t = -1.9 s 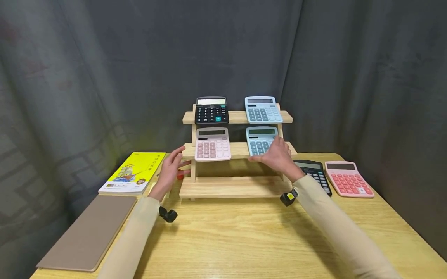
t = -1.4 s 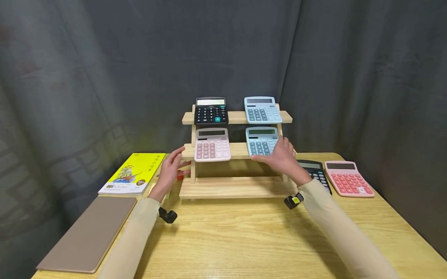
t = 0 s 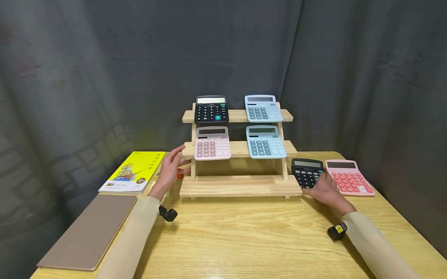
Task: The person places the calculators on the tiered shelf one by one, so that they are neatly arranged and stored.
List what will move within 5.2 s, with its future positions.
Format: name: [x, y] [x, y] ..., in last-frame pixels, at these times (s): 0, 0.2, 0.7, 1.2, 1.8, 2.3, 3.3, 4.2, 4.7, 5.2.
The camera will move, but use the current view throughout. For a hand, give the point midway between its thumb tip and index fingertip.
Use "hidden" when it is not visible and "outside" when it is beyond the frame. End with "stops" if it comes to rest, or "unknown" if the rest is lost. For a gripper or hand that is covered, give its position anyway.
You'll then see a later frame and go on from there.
black calculator with gray keys: [310, 175] [310, 175] [310, 174] [310, 173] [317, 169] [318, 173] [285, 188] [239, 184] [224, 180] [216, 179]
right hand: [317, 183] [318, 182] [317, 180] [315, 178] [319, 175] [319, 180] [291, 196] [245, 192] [229, 188] [219, 187]

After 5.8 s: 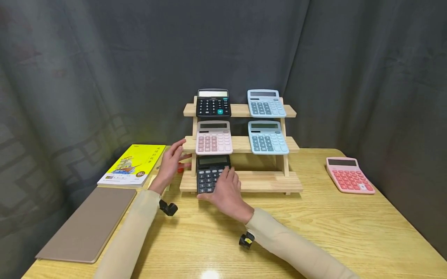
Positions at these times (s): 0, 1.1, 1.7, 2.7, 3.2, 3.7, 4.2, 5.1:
pink calculator with coral keys: [349, 175] [349, 175] [349, 175] [349, 175] [349, 174] [348, 174] [348, 174] [338, 175]
right hand: [215, 182] [239, 185] [302, 185] [359, 180] [360, 181] unknown

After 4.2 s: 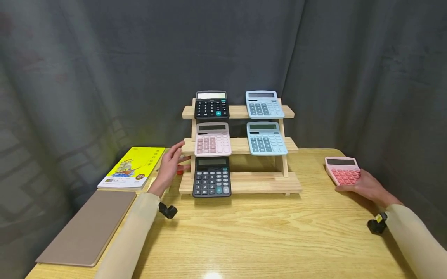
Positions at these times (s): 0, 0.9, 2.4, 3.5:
pink calculator with coral keys: [346, 174] [336, 175] [286, 185] [266, 175]
right hand: [352, 179] [345, 181] [297, 192] [272, 183]

